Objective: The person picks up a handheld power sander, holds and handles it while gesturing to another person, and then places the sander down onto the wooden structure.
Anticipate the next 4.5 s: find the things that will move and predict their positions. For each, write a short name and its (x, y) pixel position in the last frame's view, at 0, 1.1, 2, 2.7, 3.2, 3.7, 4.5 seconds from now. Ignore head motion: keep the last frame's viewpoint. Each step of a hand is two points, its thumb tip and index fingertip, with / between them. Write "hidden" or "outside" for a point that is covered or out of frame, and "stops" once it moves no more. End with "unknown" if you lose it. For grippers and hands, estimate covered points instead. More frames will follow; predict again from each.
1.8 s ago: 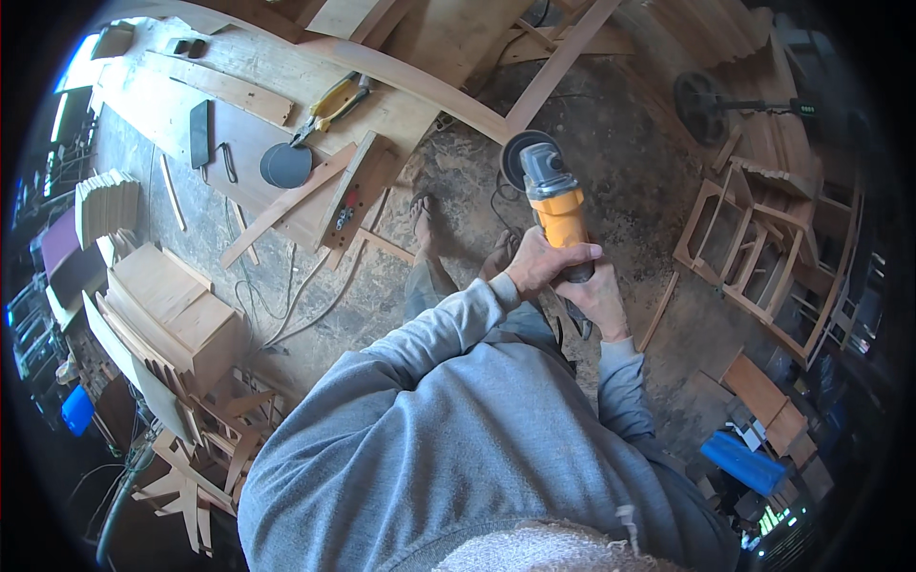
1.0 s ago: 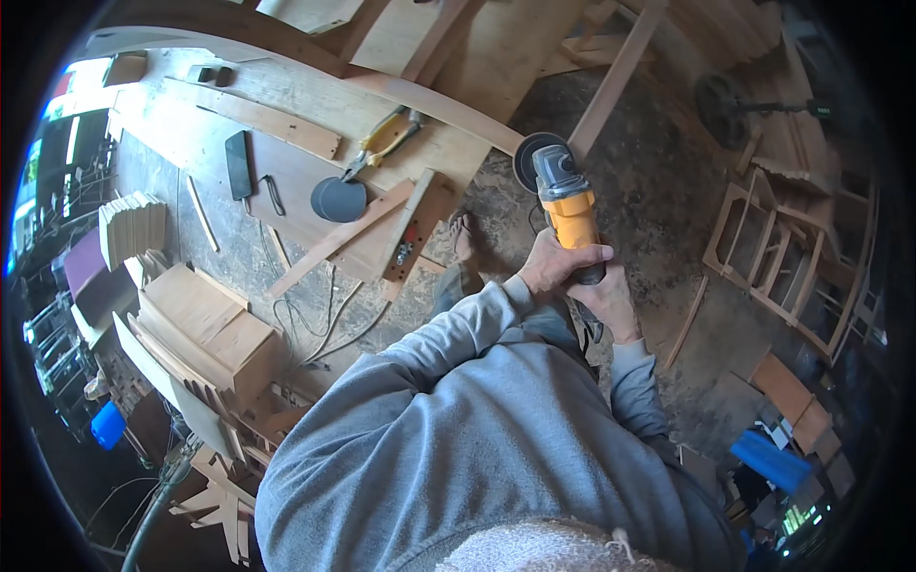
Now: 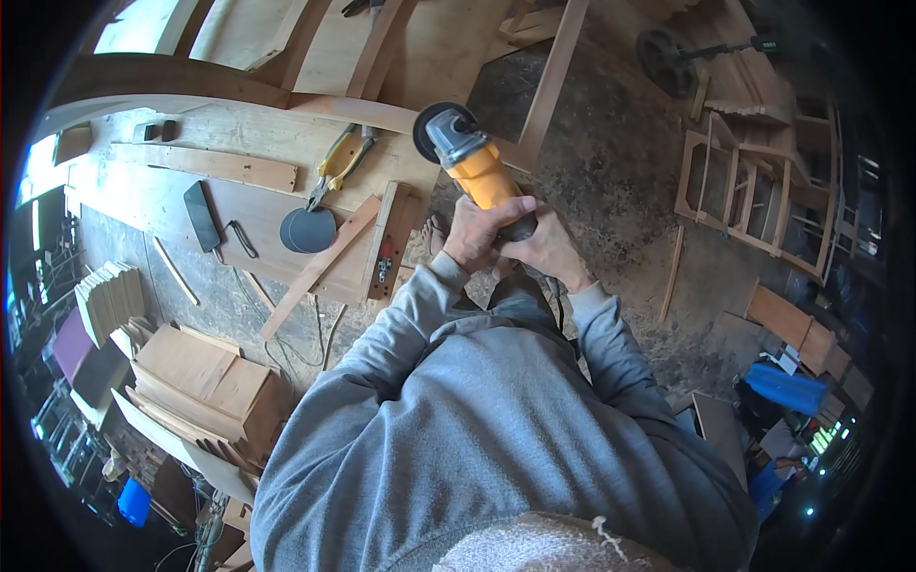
yellow and black handheld power sander: (479, 174) (577, 217) (657, 125) (712, 154) (706, 155) (693, 203) (679, 220)
left hand: (524, 203)/(515, 194) (607, 264)/(601, 242) (680, 163)/(676, 150) (704, 144)/(708, 170) (713, 185)/(714, 189) (699, 240)/(696, 237) (682, 254)/(677, 248)
right hand: (501, 247)/(504, 225) (572, 285)/(581, 256) (656, 189)/(666, 159) (686, 188)/(687, 177) (682, 204)/(677, 189) (672, 259)/(672, 229) (672, 287)/(662, 245)

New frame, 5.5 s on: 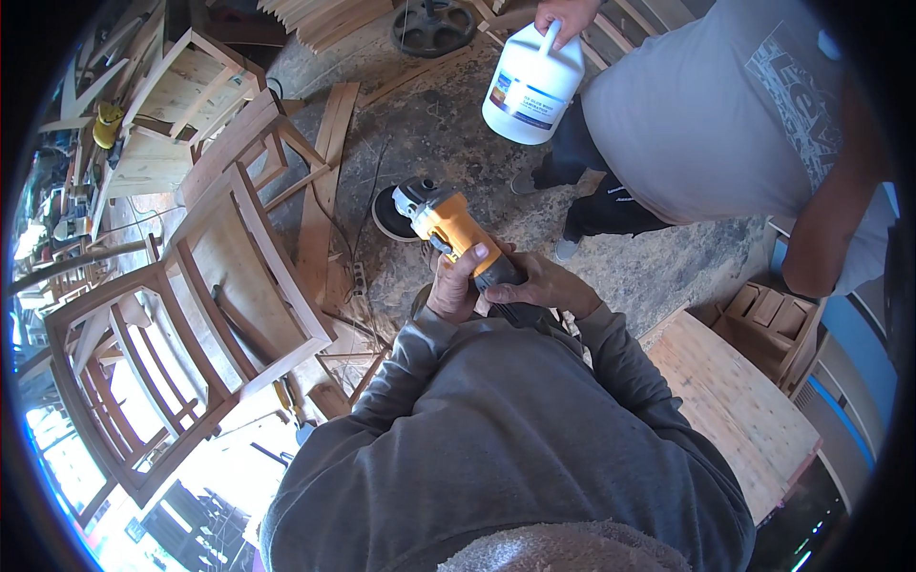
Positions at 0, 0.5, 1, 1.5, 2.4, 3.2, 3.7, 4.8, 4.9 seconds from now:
yellow and black handheld power sander: (451, 232) (457, 235) (431, 238) (414, 260) (425, 228) (419, 233) (424, 237) (410, 244) (410, 242)
left hand: (479, 248)/(492, 238) (480, 249)/(491, 237) (460, 248)/(471, 237) (449, 260)/(460, 251) (447, 247)/(461, 239) (435, 244)/(455, 243) (442, 251)/(457, 247) (427, 259)/(444, 252) (427, 259)/(445, 252)
right hand: (490, 297)/(491, 273) (529, 224)/(540, 183) (484, 192)/(434, 126) (396, 279)/(308, 224) (517, 309)/(520, 308) (488, 312)/(495, 309) (495, 313)/(501, 314) (521, 549)/(546, 547) (531, 521)/(557, 515)

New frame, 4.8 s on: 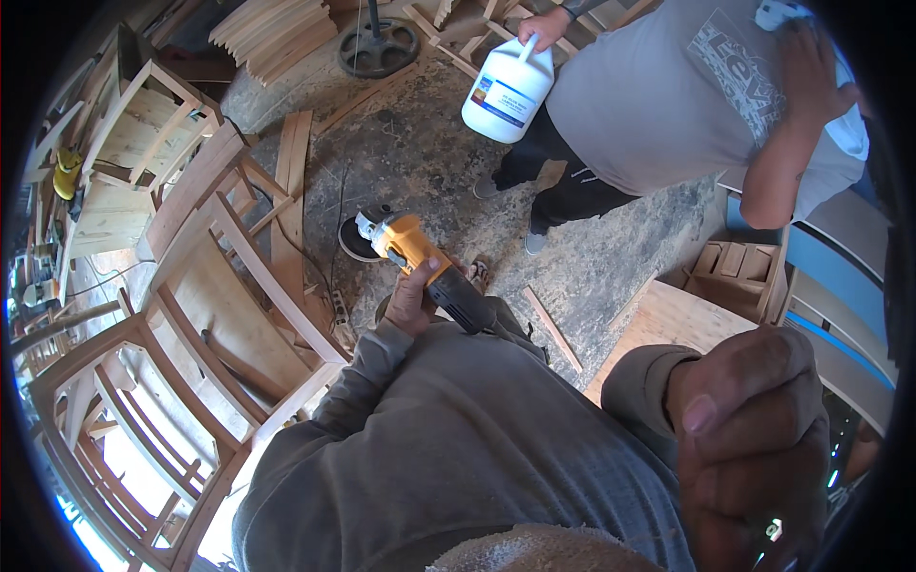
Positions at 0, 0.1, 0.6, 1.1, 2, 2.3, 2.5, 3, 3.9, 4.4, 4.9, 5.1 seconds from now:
right hand: (666, 445)/(685, 431) (653, 427)/(674, 408) (616, 350)/(629, 307) (610, 327)/(624, 274) (501, 206)/(517, 163) (481, 226)/(458, 179) (465, 258)/(431, 218) (723, 508)/(682, 496) (520, 366)/(504, 343) (525, 304)/(524, 283) (524, 305)/(518, 290) (514, 303)/(520, 285)

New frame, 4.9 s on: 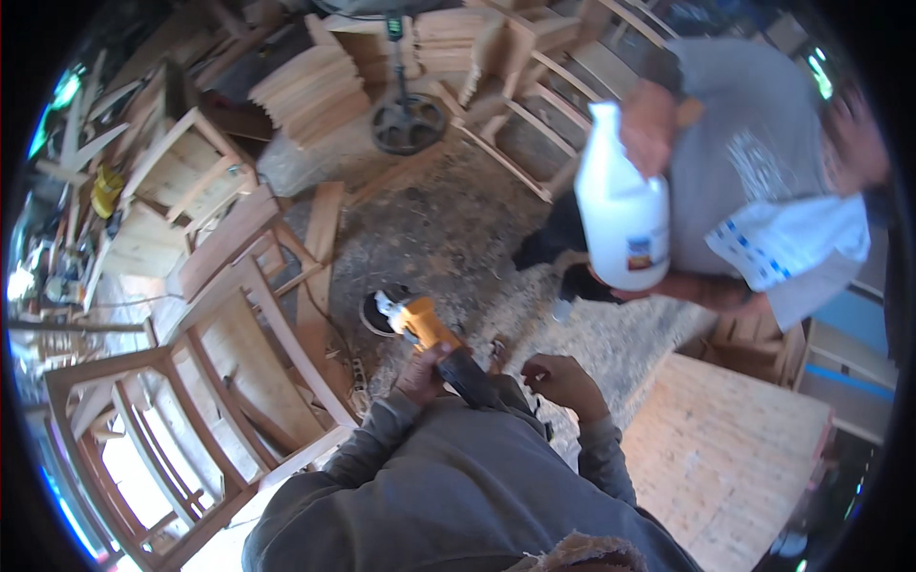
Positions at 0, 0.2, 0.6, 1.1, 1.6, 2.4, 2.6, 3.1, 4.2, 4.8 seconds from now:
yellow and black handheld power sander: (424, 326) (418, 328) (379, 347) (312, 412) (347, 480) (319, 511) (316, 501) (314, 507) (315, 506) (311, 519)
left hand: (441, 348)/(449, 335) (452, 341)/(456, 330) (422, 334)/(421, 329) (350, 388)/(343, 389) (373, 444)/(367, 446) (331, 489)/(337, 497) (326, 484)/(334, 495) (304, 478)/(308, 491) (340, 487)/(340, 503) (340, 487)/(330, 509)
right hand: (529, 386)/(524, 372) (520, 384)/(526, 367) (515, 360)/(517, 343) (479, 334)/(464, 313) (293, 377)/(229, 337) (246, 306)/(178, 247) (251, 307)/(182, 261) (249, 330)/(184, 287) (493, 330)/(489, 319) (401, 322)/(369, 299)

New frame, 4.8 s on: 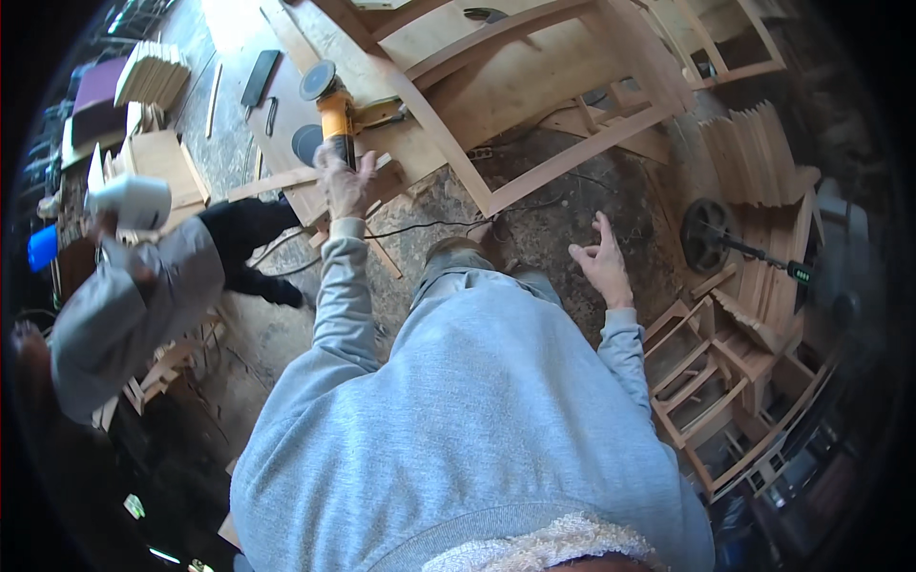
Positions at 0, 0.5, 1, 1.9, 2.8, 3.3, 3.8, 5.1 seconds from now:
left hand: (373, 154)/(338, 138) (479, 200)/(481, 205) (743, 427)/(773, 419) outside (473, 281)/(509, 265) (440, 314)/(448, 301) (522, 305)/(520, 283) (500, 323)/(489, 338)
right hand: (574, 252)/(596, 219) (614, 260)/(620, 244) (630, 308)/(627, 306) (644, 295)/(635, 301) (455, 364)/(439, 311) (590, 309)/(591, 315) (554, 308)/(549, 305) (571, 316)/(570, 307)

